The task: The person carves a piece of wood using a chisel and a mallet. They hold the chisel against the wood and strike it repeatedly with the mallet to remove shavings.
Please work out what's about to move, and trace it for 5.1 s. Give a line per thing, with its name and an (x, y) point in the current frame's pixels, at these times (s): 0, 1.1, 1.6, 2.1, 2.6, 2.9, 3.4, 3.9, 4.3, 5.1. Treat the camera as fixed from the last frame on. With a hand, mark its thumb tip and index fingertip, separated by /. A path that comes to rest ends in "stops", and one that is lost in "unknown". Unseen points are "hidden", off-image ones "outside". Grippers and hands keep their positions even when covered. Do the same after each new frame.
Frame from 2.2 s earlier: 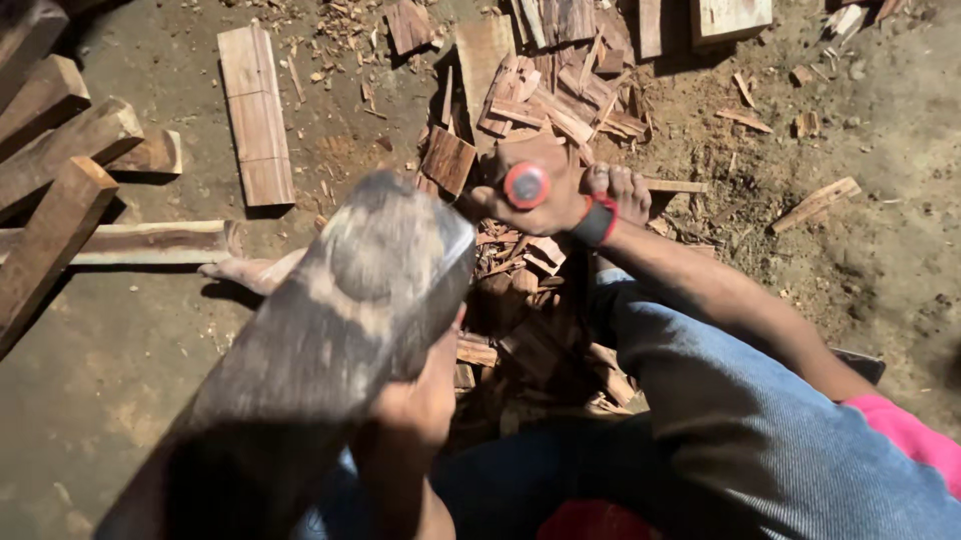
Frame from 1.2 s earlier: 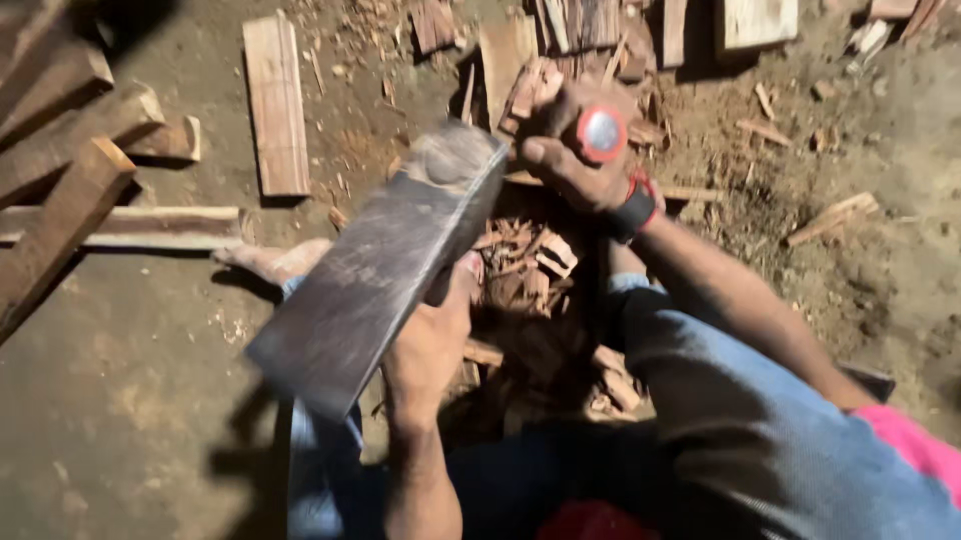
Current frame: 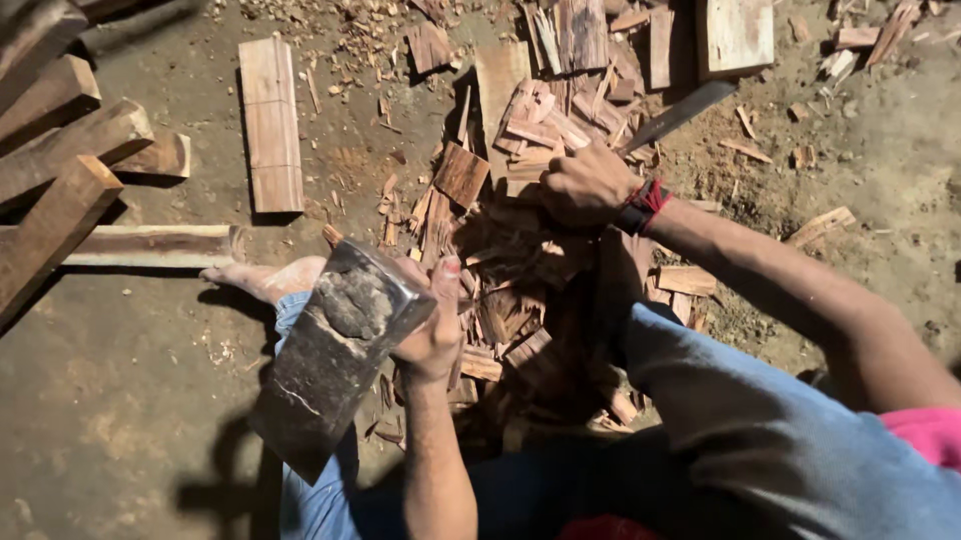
steel adze with dark wooden handle: (348, 345) (318, 371) (407, 344) (379, 252) (195, 434) (265, 443) (255, 441) (141, 334) (84, 346) (81, 406)
wide chisel with orange handle: (646, 135) (620, 130) (568, 159) (553, 176) (664, 153) (546, 136) (471, 153) (462, 178) (479, 170) (469, 179)
left hand: (450, 268)/(437, 297) (411, 309)/(376, 319) (409, 368)/(410, 373) (500, 254)/(475, 254) (286, 355)/(289, 359) (366, 341)/(351, 360) (317, 398)/(314, 395) (276, 331)/(250, 326) (321, 340)/(309, 334) (347, 286)/(290, 268)
right hand: (559, 180)/(566, 184) (568, 126)/(588, 135) (518, 166)/(548, 166) (522, 179)/(542, 161) (586, 163)/(593, 171) (491, 158)/(525, 164) (448, 176)/(475, 170) (443, 194)/(459, 178) (456, 202)/(478, 184) (473, 206)/(468, 186)

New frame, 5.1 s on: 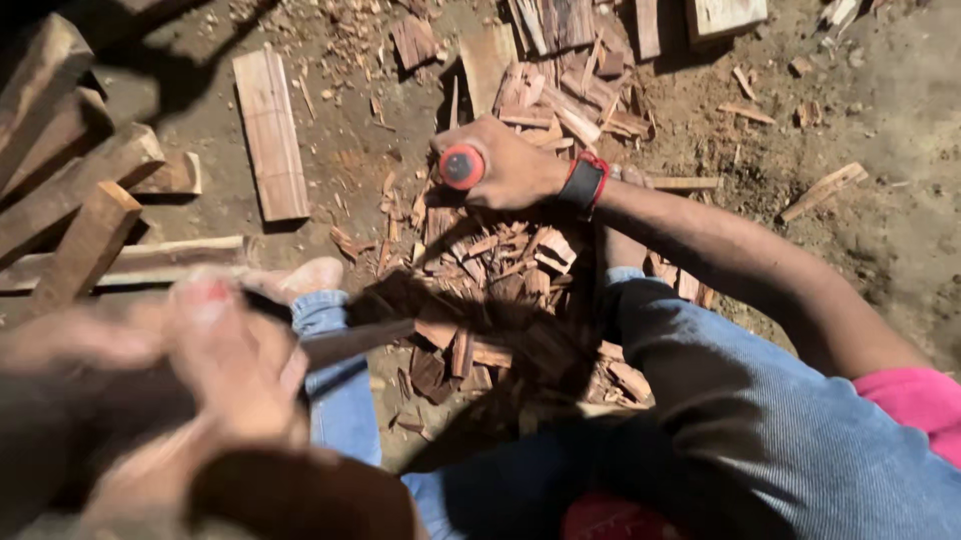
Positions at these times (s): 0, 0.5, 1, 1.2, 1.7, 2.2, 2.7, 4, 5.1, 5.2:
steel adze with dark wooden handle: (105, 413) (126, 435) (145, 427) (172, 468) (342, 252) (370, 240) (407, 246) (309, 390) (347, 287) (398, 240)
wide chisel with orange handle: (461, 168) (464, 179) (562, 131) (553, 131) (449, 192) (457, 197) (472, 204) (547, 111) (524, 174) (533, 161)
left hand: (344, 284)/(289, 271) (315, 289)/(285, 292) (320, 341)/(284, 334) (323, 349)/(288, 331) (425, 280)/(393, 272) (434, 258)/(406, 245) (449, 263)/(401, 238) (368, 309)/(343, 329) (354, 286)/(354, 269) (448, 268)/(438, 262)
right hand: (467, 195)/(461, 176) (463, 210)/(467, 186) (516, 159)/(525, 145) (512, 162)/(516, 149) (447, 212)/(447, 194) (452, 222)/(459, 206) (453, 198)/(455, 185) (493, 131)/(529, 127) (482, 196)/(503, 174) (486, 200)/(498, 172)

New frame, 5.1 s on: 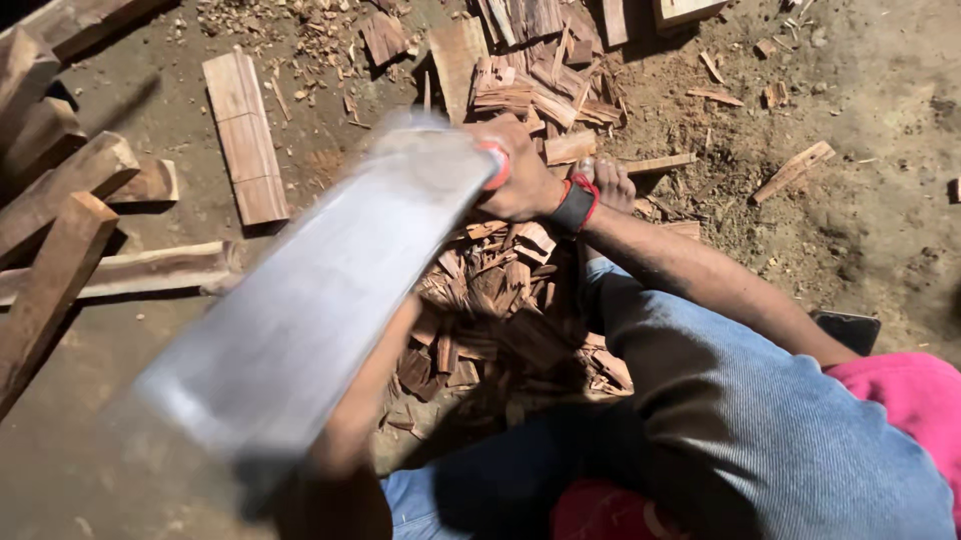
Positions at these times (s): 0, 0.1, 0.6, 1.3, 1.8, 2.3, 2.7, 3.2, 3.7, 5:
steel adze with dark wooden handle: (323, 285) (371, 236) (382, 208) (314, 251) (266, 295) (273, 335) (258, 353) (265, 351) (209, 394) (429, 250)
wide chisel with orange handle: (493, 165) (501, 151) (503, 176) (548, 111) (582, 62) (506, 131) (482, 164) (467, 163) (488, 183) hidden
left hand: (329, 283)/(329, 266) (422, 262)/(413, 257) (450, 245)/(433, 251) (412, 243)/(384, 227) (352, 229)/(298, 219) (343, 260)/(283, 255) (326, 275)/(270, 279) (334, 281)/(284, 286) (325, 323)/(314, 285) (468, 269)/(434, 243)
right hand: (453, 188)/(472, 166) (456, 192)/(467, 164) (460, 194)/(463, 173) (424, 217)/(395, 201) (527, 61)/(544, 83) (454, 161)/(492, 144) (443, 196)/(486, 174) (434, 198)/(472, 177) (465, 215)/(482, 181) (487, 215)/(493, 202)

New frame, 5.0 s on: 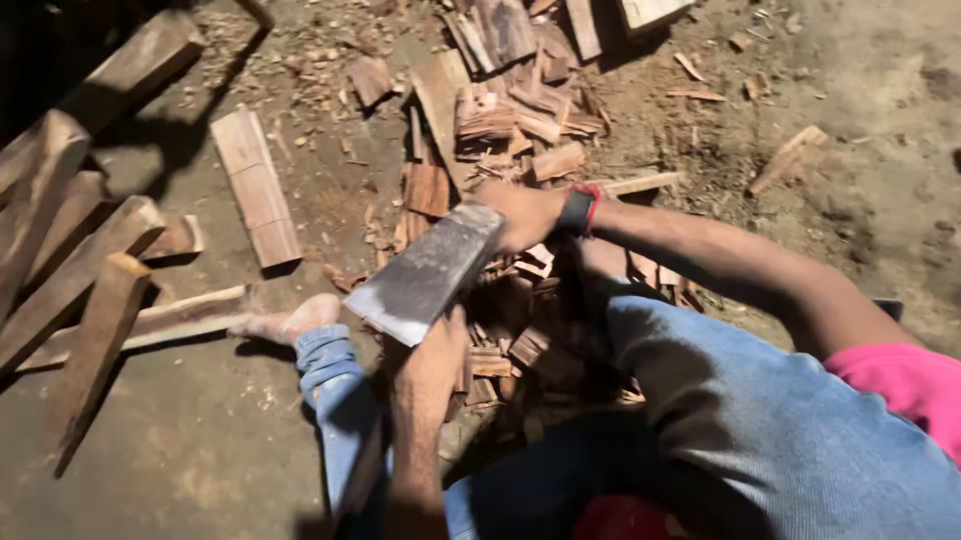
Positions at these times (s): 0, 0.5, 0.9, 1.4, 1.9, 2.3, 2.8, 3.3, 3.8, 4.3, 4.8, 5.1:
steel adze with dark wooden handle: (425, 278) (286, 365) (296, 396) (307, 404) (316, 400) (315, 418) (304, 426) (317, 439) (410, 323) (520, 320) (524, 326) (515, 333)
wide chisel with orange handle: hidden (505, 96) (624, 144) (630, 121) (582, 112) (492, 131) (465, 202) (483, 246) (522, 118) (582, 75) (582, 96) (582, 96)
notched reddish wood block: (578, 193) (578, 193) (552, 211) (554, 178) (555, 175) (544, 176) (544, 176) (544, 176) (544, 176) (544, 176) (547, 172) (554, 179)
left hand: (464, 292)/(430, 270) (387, 293)/(312, 282) (377, 311)/(345, 323) (383, 313)/(356, 330) (394, 312)/(365, 327) (384, 324)/(358, 342) (372, 331)/(344, 349) (394, 343)/(367, 355) (446, 334)/(434, 327) (541, 349)/(525, 346) (543, 360)/(524, 351) (524, 392)/(514, 390)
right hand: (481, 236)/(485, 222) (505, 113)/(510, 92) (557, 189)/(560, 177) (562, 148)/(559, 147) (500, 154)/(465, 155) (440, 181)/(434, 148) (440, 241)/(469, 216) (479, 267)/(484, 245) (477, 117)/(493, 115) (505, 109)/(468, 97) (541, 194)/(514, 139) (563, 169)/(525, 130)

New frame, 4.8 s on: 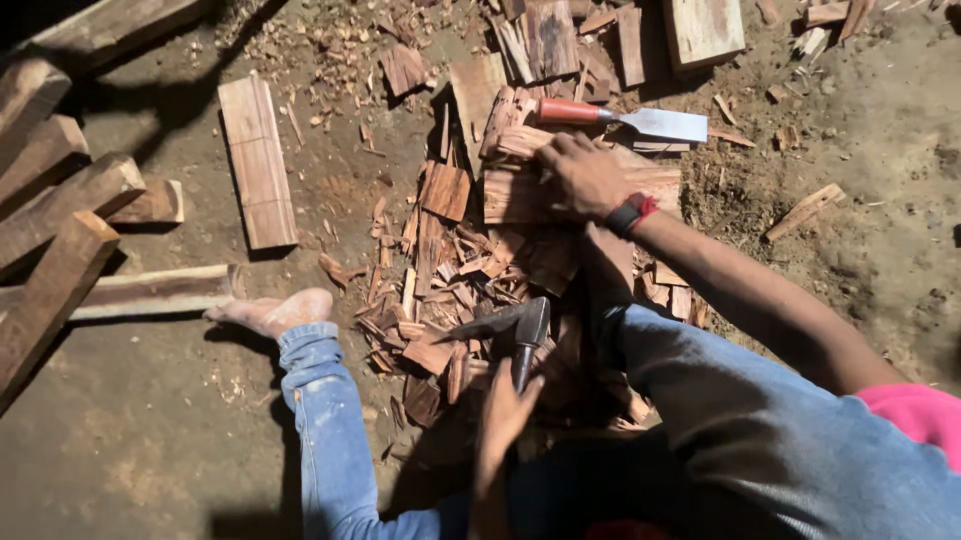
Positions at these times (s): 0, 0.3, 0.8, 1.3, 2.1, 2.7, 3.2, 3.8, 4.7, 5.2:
steel adze with dark wooden handle: (522, 342) (516, 348) (450, 219) (471, 233) (447, 201) (495, 204) (453, 157) (499, 186) (463, 104) (519, 127)
notched reddish wood block: (580, 193) (581, 200) (584, 206) (585, 203) (592, 203) stops
left hand: (540, 378)/(519, 367) (521, 410)/(507, 406) (477, 329)/(492, 315) (488, 301)/(497, 301) (480, 300)/(488, 311) (510, 281)/(511, 288) (503, 284)/(496, 280) (498, 275)/(507, 277) (516, 297)/(503, 285) (527, 284)/(503, 264)
right hand: (559, 213)/(541, 155) (581, 191)/(550, 147) (569, 205)/(552, 169) (562, 209)/(549, 167) (567, 231)/(569, 183) (567, 231)/(564, 173) (567, 234)/(562, 180) (566, 216)/(559, 177) (567, 207)/(552, 175) (559, 199)/(546, 175)

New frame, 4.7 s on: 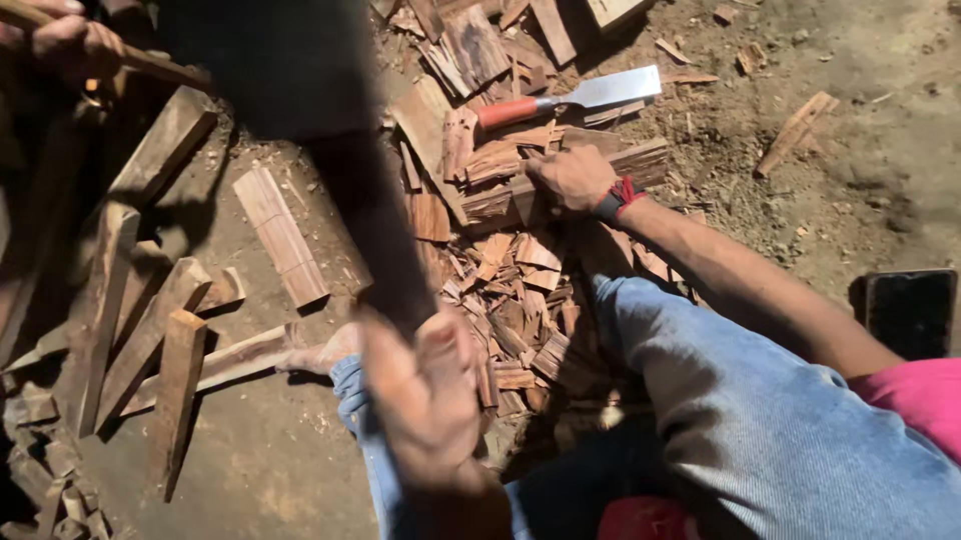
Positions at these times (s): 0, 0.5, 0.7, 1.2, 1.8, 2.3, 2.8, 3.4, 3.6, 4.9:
steel adze with dark wooden handle: (345, 172) (426, 161) (432, 176) (385, 162) (385, 165) (272, 122) (287, 168) (353, 229) (441, 220) (445, 316)
notched reddish wood block: (563, 186) (558, 185) (560, 185) (555, 184) (552, 182) (545, 185) (548, 184) (550, 184) (555, 184) (572, 155)
left hand: (443, 329)/(446, 313) (473, 305)/(458, 286) (482, 301)/(471, 292) (472, 311)/(456, 291) (474, 309)/(456, 289) (436, 321)/(432, 296) (415, 317)/(416, 313) (429, 332)/(434, 336) (480, 309)/(479, 301) (473, 366)/(483, 354)
right hand: (554, 189)/(529, 163) (544, 184)/(523, 164) (546, 193)/(527, 165) (542, 184)/(524, 165) (544, 202)/(520, 147) (535, 209)/(524, 167) (543, 188)/(521, 154) (540, 200)/(524, 156) (543, 187)/(517, 145) (562, 187)/(547, 121)

